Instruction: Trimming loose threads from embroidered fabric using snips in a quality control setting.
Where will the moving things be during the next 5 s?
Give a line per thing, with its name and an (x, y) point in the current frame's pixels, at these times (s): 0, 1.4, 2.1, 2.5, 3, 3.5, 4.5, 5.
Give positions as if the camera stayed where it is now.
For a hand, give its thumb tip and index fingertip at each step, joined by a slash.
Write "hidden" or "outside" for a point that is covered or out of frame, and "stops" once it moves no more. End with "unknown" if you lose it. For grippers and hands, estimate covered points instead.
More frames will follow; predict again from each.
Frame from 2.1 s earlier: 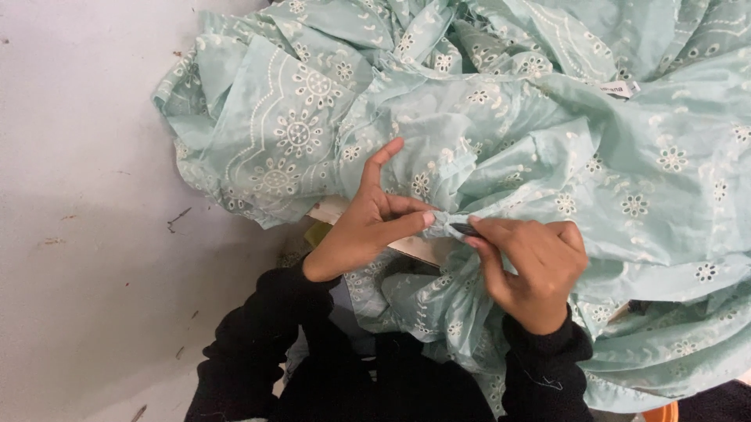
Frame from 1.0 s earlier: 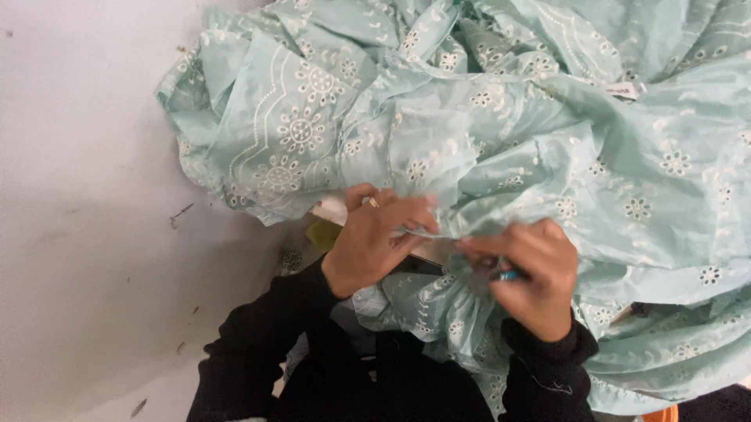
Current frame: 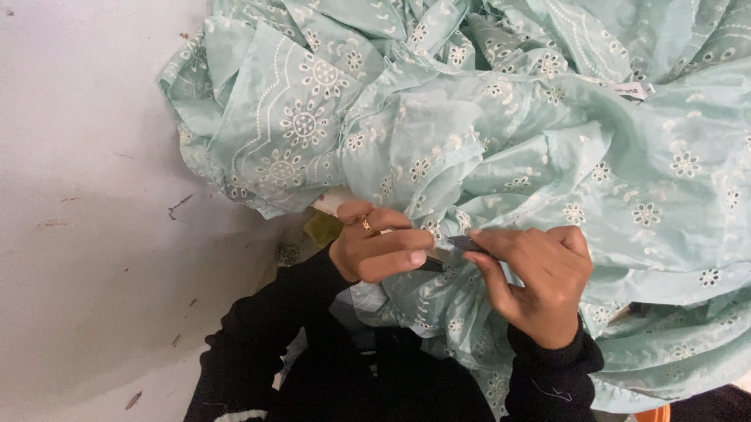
dark thread snips with teal handle: (468, 244) (488, 253) (514, 354) (485, 259) (541, 258) (498, 211) (481, 214) (501, 210)
mint green embroidered garment: (537, 191) (540, 192) (538, 193) (537, 195) (543, 192) (546, 207) (507, 217) (478, 219)
left hand: (418, 242)/(417, 255) (444, 238)/(427, 241) (428, 225)/(423, 224) (429, 225)/(427, 219) (430, 291)/(443, 289) (419, 156)/(380, 110) (301, 148)/(302, 125) (329, 128)/(326, 139)
right hand: (467, 245)/(473, 235) (468, 246)/(485, 242) (479, 323)/(474, 323) (467, 254)/(479, 241) (502, 252)/(527, 232) (464, 211)/(486, 187) (465, 217)/(469, 199) (491, 220)/(496, 197)

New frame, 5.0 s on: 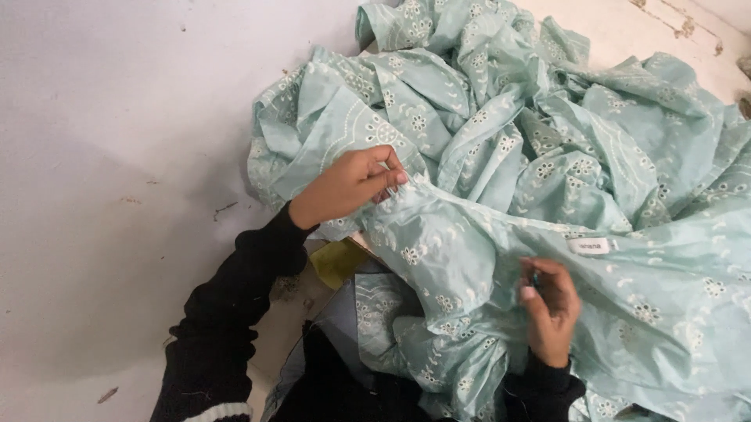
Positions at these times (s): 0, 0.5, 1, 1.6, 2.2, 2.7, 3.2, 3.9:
dark thread snips with teal handle: (534, 279) (476, 232) (564, 174) (573, 184) (566, 162) (560, 153) (561, 156) (576, 163)
mint green embroidered garment: (522, 281) (533, 307) (516, 306) (530, 256) (532, 244) (529, 246) (522, 249) (526, 253)
left hand: (405, 175)/(396, 184) (437, 197)/(430, 199) (509, 183)/(490, 135) (540, 175)/(521, 147) (535, 152)/(504, 130) (531, 154)/(504, 121) stops
right hand: (524, 286)/(530, 266) (434, 226)/(452, 197) (514, 168)/(521, 167) (551, 159)/(557, 157) (549, 160)/(564, 148) (550, 156)/(562, 144) (552, 158)/(563, 147) (561, 160)/(580, 145)

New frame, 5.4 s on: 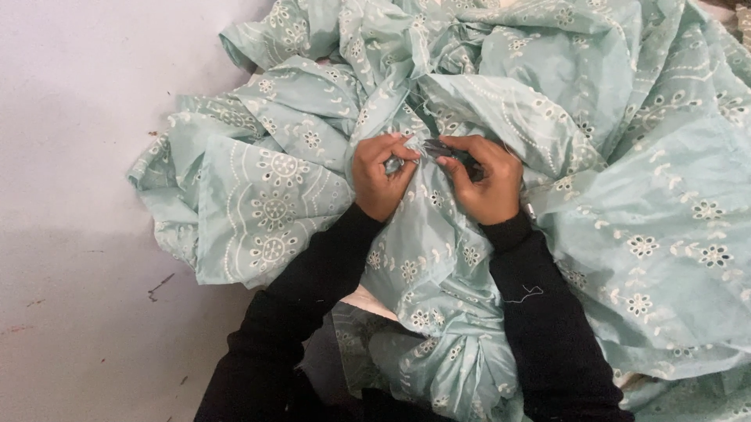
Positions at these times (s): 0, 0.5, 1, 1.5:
dark thread snips with teal handle: (447, 151) (461, 153) (499, 147) (503, 145)
mint green embroidered garment: (446, 252) (447, 252) (456, 248) (461, 245)
left hand: (420, 150)/(400, 141) (425, 156)/(413, 148) (415, 182)/(406, 177) (358, 202)/(356, 206)
right hand: (438, 154)/(441, 141) (437, 158)/(447, 135) (473, 135)/(478, 132) (487, 134)/(490, 133)

